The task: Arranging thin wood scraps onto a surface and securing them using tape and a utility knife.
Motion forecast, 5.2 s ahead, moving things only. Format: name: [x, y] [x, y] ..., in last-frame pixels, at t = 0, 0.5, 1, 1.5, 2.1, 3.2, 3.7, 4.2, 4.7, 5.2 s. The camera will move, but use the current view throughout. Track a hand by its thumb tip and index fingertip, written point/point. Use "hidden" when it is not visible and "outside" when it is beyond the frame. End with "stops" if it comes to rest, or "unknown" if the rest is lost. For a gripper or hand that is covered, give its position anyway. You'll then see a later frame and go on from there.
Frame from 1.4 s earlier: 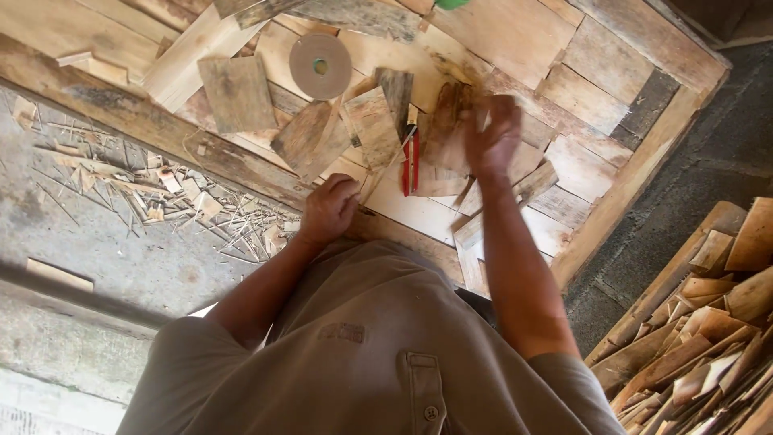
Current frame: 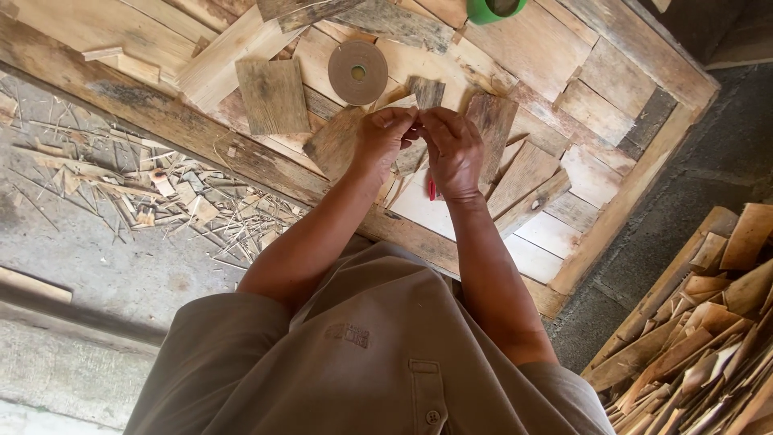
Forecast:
small strip of brown paper tape: [417, 114] [435, 103] [492, 56] [494, 9] [494, 11] [498, 14] [487, 19] [515, 36] [572, 94] [570, 86]
left hand: [414, 110]/[418, 117] [426, 96]/[428, 102] [452, 40]/[465, 49] [493, 11]/[465, 2] [494, 7]/outside [492, 6]/outside [482, 9]/outside [503, 31]/[493, 3] [557, 95]/[561, 75] [561, 120]/[572, 82]
right hand: [420, 126]/[424, 113] [442, 110]/[442, 99] [505, 62]/[500, 68] [506, 12]/[499, 21] [505, 17]/[504, 27] [531, 14]/[532, 8] [491, 17]/[497, 23] [532, 34]/[525, 32] [586, 90]/[581, 94] [583, 75]/[581, 82]

